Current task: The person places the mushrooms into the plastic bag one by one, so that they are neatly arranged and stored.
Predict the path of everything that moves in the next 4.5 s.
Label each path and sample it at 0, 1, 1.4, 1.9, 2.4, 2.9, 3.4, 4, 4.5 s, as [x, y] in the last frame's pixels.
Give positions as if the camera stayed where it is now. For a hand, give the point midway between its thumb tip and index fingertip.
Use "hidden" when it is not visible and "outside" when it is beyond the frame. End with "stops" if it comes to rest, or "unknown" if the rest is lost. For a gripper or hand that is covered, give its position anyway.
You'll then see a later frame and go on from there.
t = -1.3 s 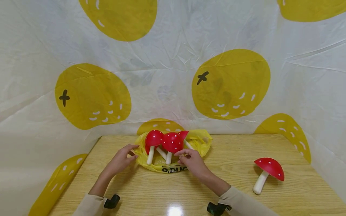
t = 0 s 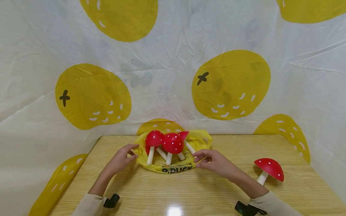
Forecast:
red toy mushroom with white stem: [268, 172] [268, 172] [268, 172] [268, 172] [268, 172] [265, 170] [263, 165] [248, 155] [227, 139]
right hand: [198, 162] [234, 163] [246, 167] [257, 173] [264, 187] [260, 188] [259, 177] [249, 168] [229, 155]

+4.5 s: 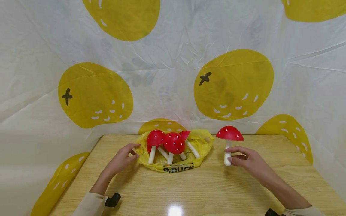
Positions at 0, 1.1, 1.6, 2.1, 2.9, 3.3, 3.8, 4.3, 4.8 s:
red toy mushroom with white stem: [229, 139] [196, 140] [195, 144] [196, 146] stops
right hand: [231, 156] [194, 153] [191, 157] [191, 160] [192, 163] [198, 164] [206, 165] [217, 162] [224, 159]

